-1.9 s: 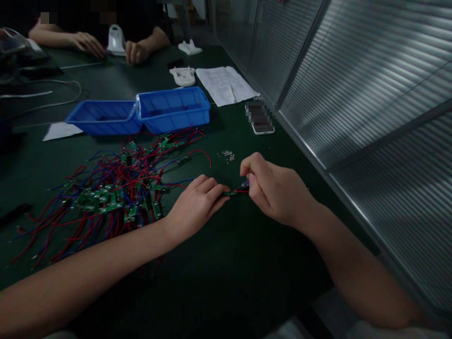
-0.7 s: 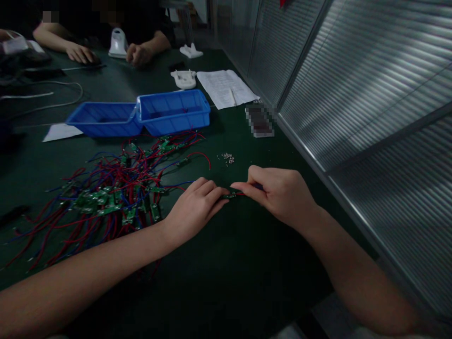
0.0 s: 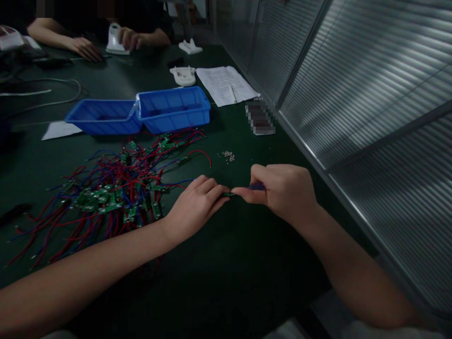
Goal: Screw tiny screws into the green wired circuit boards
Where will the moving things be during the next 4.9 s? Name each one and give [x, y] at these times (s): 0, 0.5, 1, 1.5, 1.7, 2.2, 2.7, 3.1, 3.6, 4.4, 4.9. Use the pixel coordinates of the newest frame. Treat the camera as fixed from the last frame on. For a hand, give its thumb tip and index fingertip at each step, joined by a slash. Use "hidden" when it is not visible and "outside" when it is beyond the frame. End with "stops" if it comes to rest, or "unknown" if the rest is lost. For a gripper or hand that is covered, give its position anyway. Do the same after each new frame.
right hand: [242, 189]/[256, 186] [233, 196]/[251, 192] [238, 187]/[246, 186] [238, 188]/[242, 185] [238, 185]/[257, 184] [237, 187]/[255, 185] [237, 188]/[253, 185] [246, 182]/[249, 181] [247, 182]/[244, 177] [241, 188]/[252, 187] [242, 189]/[252, 186]

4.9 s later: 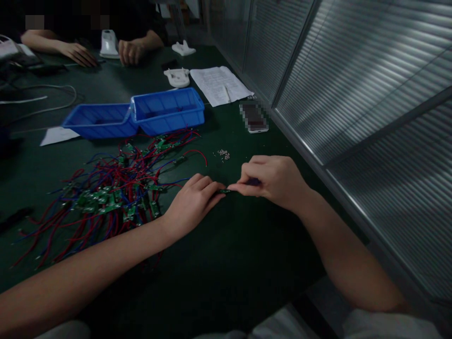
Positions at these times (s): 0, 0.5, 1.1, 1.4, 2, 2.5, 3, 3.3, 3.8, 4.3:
small blue-handled screwdriver: [251, 183] [241, 178] [239, 183] [245, 183] [250, 180] [245, 186] [238, 182] [244, 187] [247, 180] [249, 180]
right hand: [234, 184]/[245, 181] [243, 172]/[242, 170] [240, 178]/[236, 171] [235, 183]/[244, 179] [233, 182]/[246, 179] [233, 186]/[244, 182] [234, 182]/[240, 179] [235, 188]/[241, 182] [234, 178]/[248, 176] [232, 181]/[242, 179]

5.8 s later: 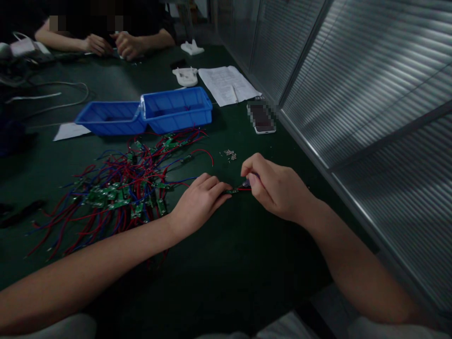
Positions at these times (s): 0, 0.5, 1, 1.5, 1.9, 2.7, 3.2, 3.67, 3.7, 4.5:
small blue-handled screwdriver: [249, 182] [247, 184] [246, 189] [253, 184] [256, 182] [246, 183] [250, 179] [248, 180] [247, 180] [258, 180]
right hand: [248, 179]/[246, 175] [247, 178]/[245, 174] [247, 188]/[245, 181] [244, 184]/[248, 176] [242, 183]/[255, 184] [245, 183]/[247, 180] [243, 183]/[245, 177] [251, 176]/[246, 171] [250, 177]/[247, 172] [241, 183]/[253, 180]

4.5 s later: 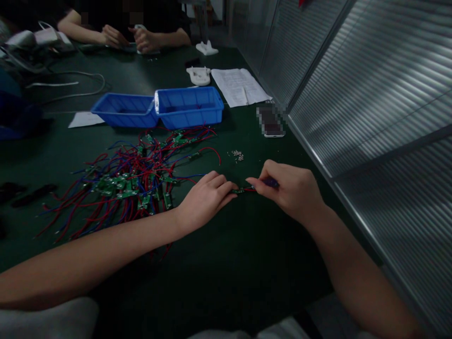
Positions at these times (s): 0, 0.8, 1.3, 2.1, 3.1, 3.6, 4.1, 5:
small blue-handled screwdriver: [267, 183] [260, 183] [262, 181] [264, 178] [250, 170] [250, 173] [257, 177] [266, 182]
right hand: [251, 184]/[262, 182] [261, 178]/[256, 175] [264, 178]/[259, 172] [258, 177]/[256, 174] [238, 167]/[239, 179] [255, 167]/[244, 181] [249, 170]/[247, 163] [256, 181]/[265, 181]

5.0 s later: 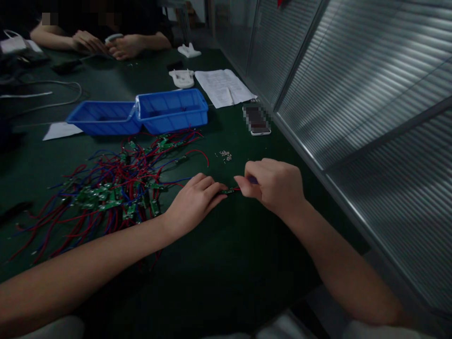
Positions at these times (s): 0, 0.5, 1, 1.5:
small blue-handled screwdriver: [251, 180] [249, 177] [245, 181] [241, 183]
right hand: [240, 179]/[250, 179] [239, 169]/[250, 176] [239, 176]/[243, 179] [243, 177]/[240, 173]

